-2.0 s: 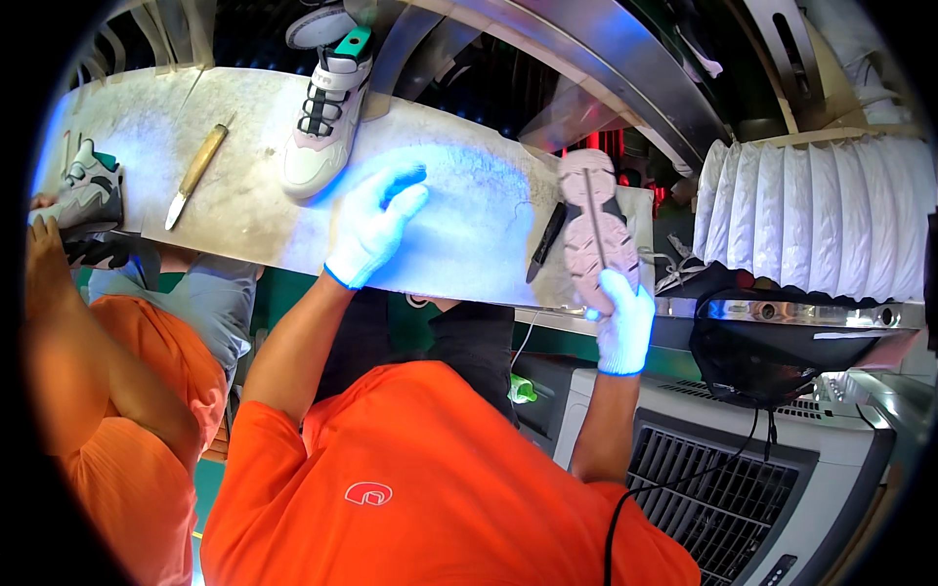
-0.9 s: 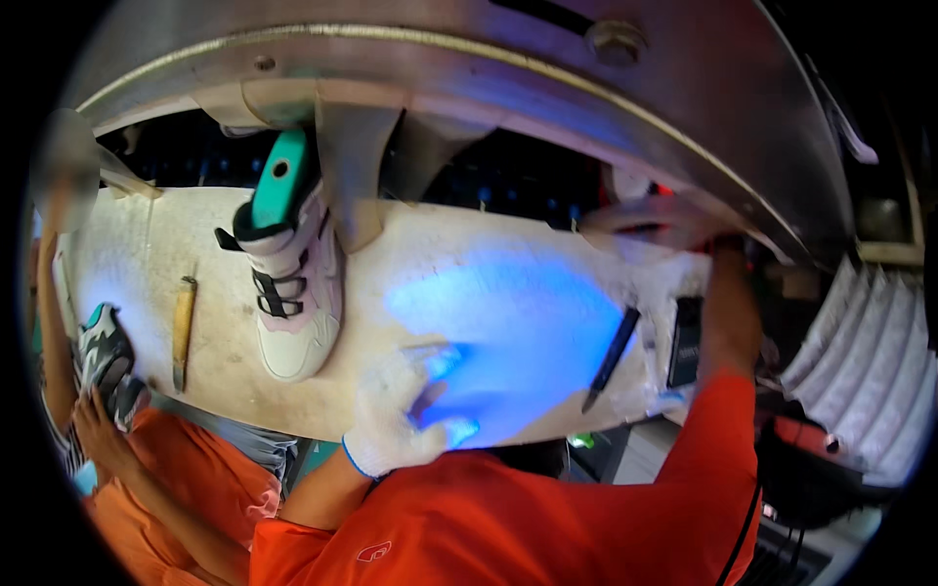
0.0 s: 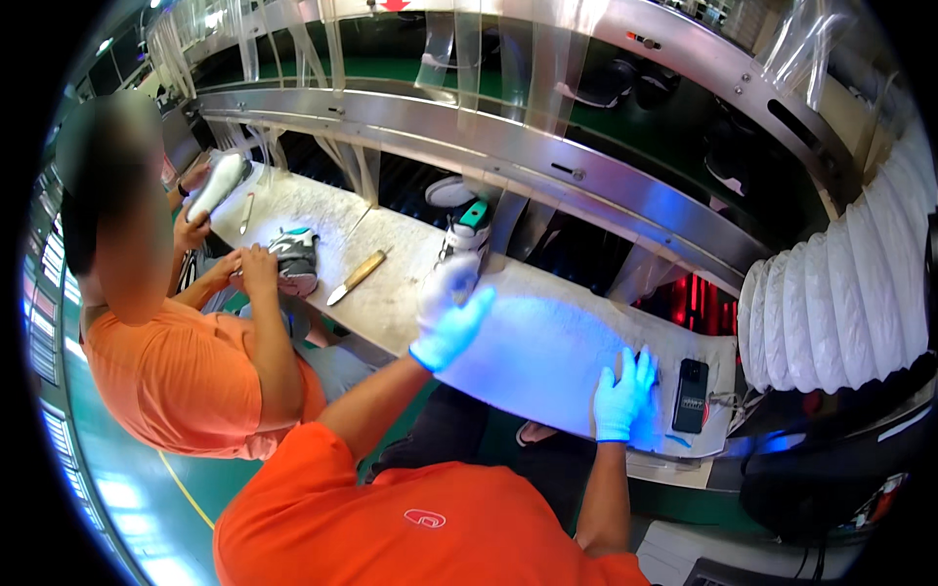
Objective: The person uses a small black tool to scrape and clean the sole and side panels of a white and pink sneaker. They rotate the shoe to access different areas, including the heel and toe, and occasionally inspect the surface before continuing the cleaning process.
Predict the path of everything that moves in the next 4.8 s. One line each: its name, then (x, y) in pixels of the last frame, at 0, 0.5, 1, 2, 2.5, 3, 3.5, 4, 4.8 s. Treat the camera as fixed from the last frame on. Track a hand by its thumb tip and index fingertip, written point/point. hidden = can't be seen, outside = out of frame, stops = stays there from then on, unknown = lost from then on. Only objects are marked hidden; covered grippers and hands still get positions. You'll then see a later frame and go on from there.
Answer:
black and pink shoe sole: hidden hidden hidden (505, 442) (496, 477) (513, 465) (499, 422) (477, 418) (470, 416)
left hand: (486, 291)/(472, 261) (402, 176)/(398, 176) (402, 184)/(396, 176) (436, 404)/(457, 374) (483, 401)/(505, 385) (478, 463)/(511, 408) (469, 438)/(468, 405) (436, 444)/(438, 421) (426, 443)/(427, 426)
right hand: (610, 373)/(629, 351) (612, 382)/(627, 363) (612, 389)/(631, 369) (509, 456)/(534, 407) (494, 492)/(538, 434) (519, 457)/(502, 433) (485, 451)/(490, 420) (457, 450)/(459, 428) (455, 448)/(458, 424)

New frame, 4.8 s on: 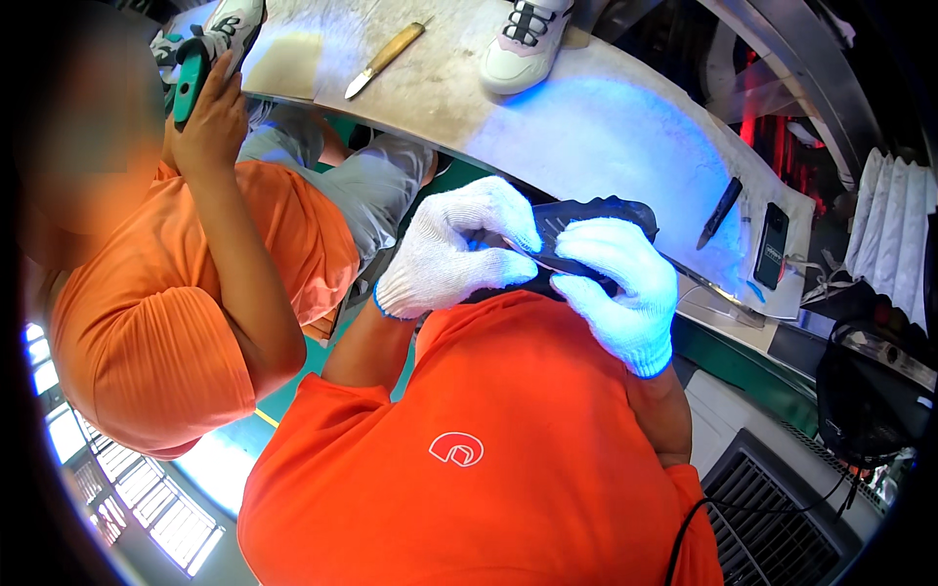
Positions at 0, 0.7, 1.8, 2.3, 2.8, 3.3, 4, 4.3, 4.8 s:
black and pink shoe sole: (575, 234) (586, 165) (589, 267) (709, 189) (837, 127) (855, 46) stops
black and pink shoe sole: hidden hidden hidden hidden hidden hidden (660, 212) (708, 250) (729, 268)
left hand: (519, 277)/(521, 252) (545, 131)/(598, 114) (532, 102)/(731, 243) (743, 104)/(760, 115) outside outside (605, 82)/(645, 85) (622, 262)/(638, 155) (630, 279)/(639, 171)
right hand: (558, 282)/(567, 247) (591, 266)/(646, 209) (637, 367)/(672, 283) (713, 311)/(705, 236) (858, 198)/(844, 166) (869, 99)/(863, 87) (621, 259)/(630, 203) (639, 285)/(659, 224) (639, 315)/(670, 236)

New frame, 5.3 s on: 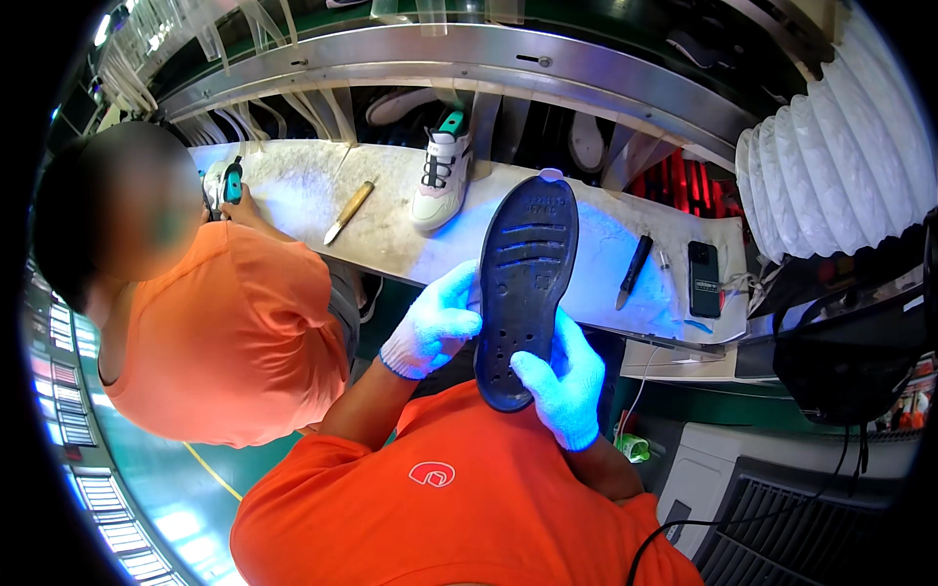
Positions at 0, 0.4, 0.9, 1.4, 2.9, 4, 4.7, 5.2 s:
black and pink shoe sole: (525, 290) (544, 284) (540, 277) (542, 278) (551, 279) (566, 330) (566, 277) (566, 277)
white and pink sneaker upper on green last: (441, 176) (441, 176) (474, 191) (509, 136) hidden hidden hidden hidden
white and pink sneaker upper on green last: hidden hidden hidden hidden (471, 286) (465, 240) (452, 251) (449, 256)
left hand: (477, 323)/(505, 260) (480, 229)/(449, 194) (476, 201)/(471, 179) (539, 116)/(528, 101) (418, 306)/(456, 305) (492, 303)/(500, 245) (496, 317)/(518, 263) (454, 320)/(486, 305)
right hand: (517, 354)/(541, 297) (550, 327)/(561, 293) (545, 307)/(550, 287) (547, 313)/(556, 291) (566, 300)/(564, 282) (609, 355)/(606, 320) (653, 269)/(658, 258) (637, 260)/(646, 241)

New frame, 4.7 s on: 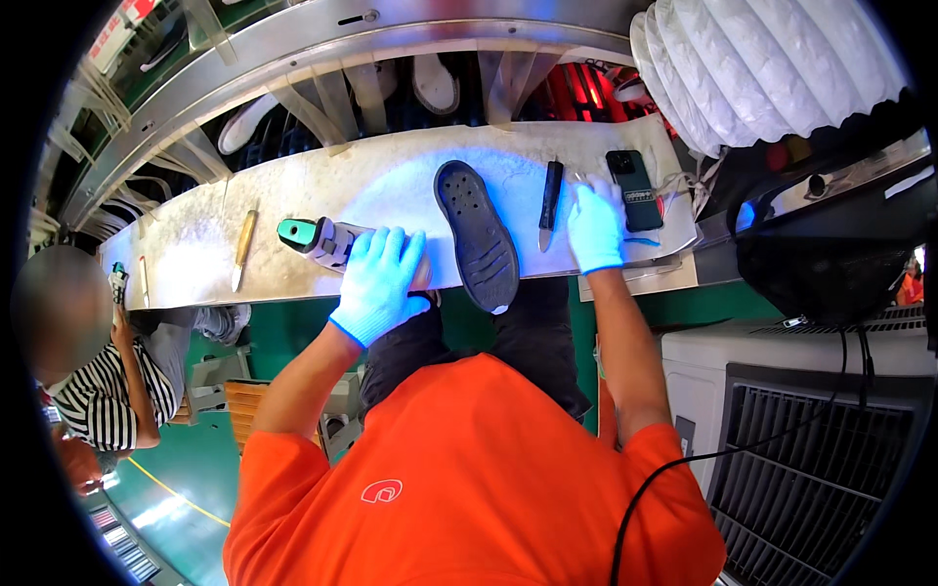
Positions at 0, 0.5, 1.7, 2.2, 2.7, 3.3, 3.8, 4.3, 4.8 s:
black and pink shoe sole: (476, 236) (476, 236) (498, 316) (490, 316) (473, 356) (480, 355) (483, 354) (458, 356) (454, 359)
white and pink sneaker upper on green last: (349, 249) (349, 255) (440, 242) (451, 247) (442, 284) (443, 285) (444, 283) (445, 280) (445, 274)
left hand: (420, 299)/(420, 237) (379, 317)/(402, 293) (456, 275)/(438, 219) (457, 304)/(460, 293) (470, 376)/(441, 356) (483, 367)/(448, 363) (487, 363)/(447, 362) (443, 376)/(452, 307) (427, 354)/(440, 312)
right hand: (575, 193)/(577, 180) (555, 188)/(559, 165) (505, 315)/(512, 267) (508, 303)/(507, 271) (488, 365)/(496, 341) (486, 364)/(500, 342) (491, 362)/(505, 344) (457, 362)/(490, 293) (436, 360)/(462, 295)

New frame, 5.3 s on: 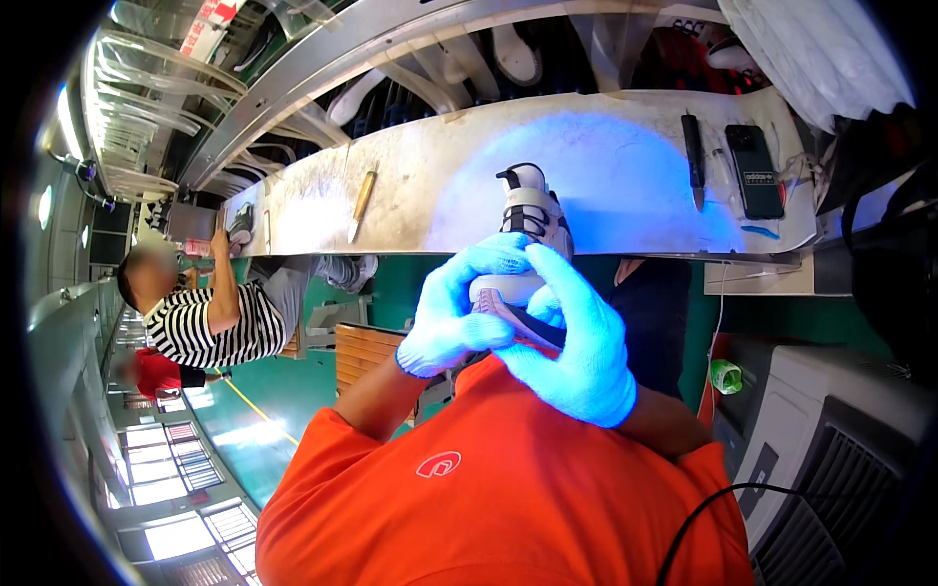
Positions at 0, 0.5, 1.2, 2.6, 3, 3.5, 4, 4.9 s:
black and pink shoe sole: (516, 319) (518, 307) (491, 296) (487, 260) (494, 261) (485, 249) (473, 238) (470, 229)
white and pink sneaker upper on green last: (528, 237) (534, 229) (510, 228) (510, 211) (514, 213) (505, 203) (496, 199) (497, 192)
left hand: (506, 322)/(518, 266) (520, 331)/(515, 268) (483, 297)/(477, 261) (488, 274)/(469, 231) (480, 258)/(464, 216) (468, 256)/(456, 214) (453, 249)/(446, 202) (459, 252)/(447, 192)
right hand: (504, 338)/(531, 252) (510, 319)/(541, 243) (471, 307)/(491, 239) (477, 280)/(503, 225) (495, 289)/(531, 257) (496, 270)/(525, 237) (482, 263)/(514, 201) (477, 260)/(506, 191)

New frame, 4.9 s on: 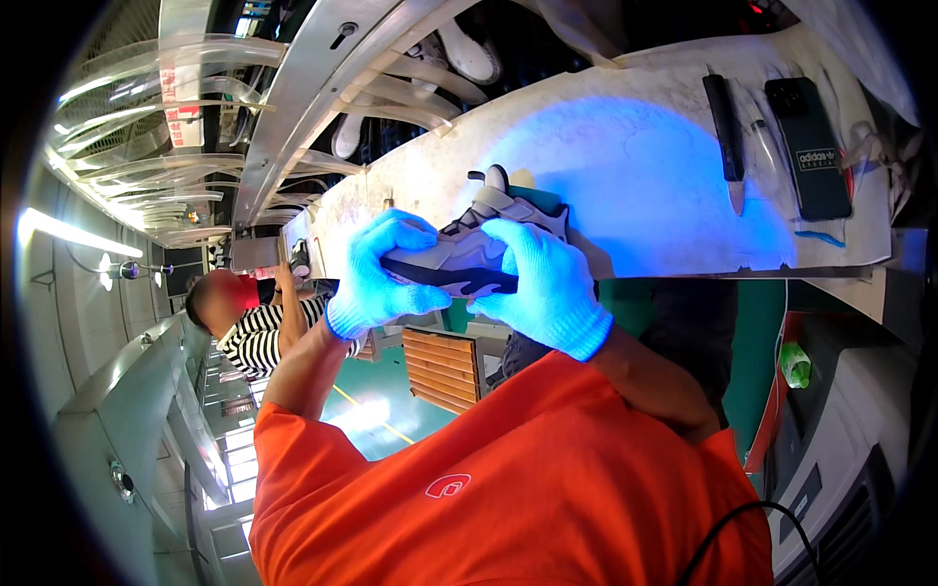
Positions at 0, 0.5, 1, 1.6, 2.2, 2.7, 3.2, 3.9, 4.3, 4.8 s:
black and pink shoe sole: (457, 280) (457, 288) (469, 281) (488, 285) (481, 287) (465, 291) (495, 289) (574, 343) (463, 381) (457, 394)
white and pink sneaker upper on green last: (481, 231) (488, 233) (491, 228) (502, 236) (486, 238) (490, 239) (527, 248) (558, 290) (468, 324) (469, 318)
left hand: (447, 308)/(428, 243) (480, 279)/(463, 243) (455, 322)/(464, 236) (461, 304)/(463, 250) (453, 302)/(452, 218) (504, 277)/(464, 227) (397, 335)/(466, 240) (585, 353)/(573, 319) (495, 401)/(469, 362) (467, 399)/(450, 386)
right hand: (474, 305)/(489, 230) (471, 300)/(478, 231) (487, 300)/(504, 231) (509, 301)/(534, 238) (502, 299)/(526, 226) (495, 295)/(510, 230) (545, 333)/(575, 253) (523, 404)/(576, 271) (448, 392)/(446, 335) (451, 412)/(457, 349)

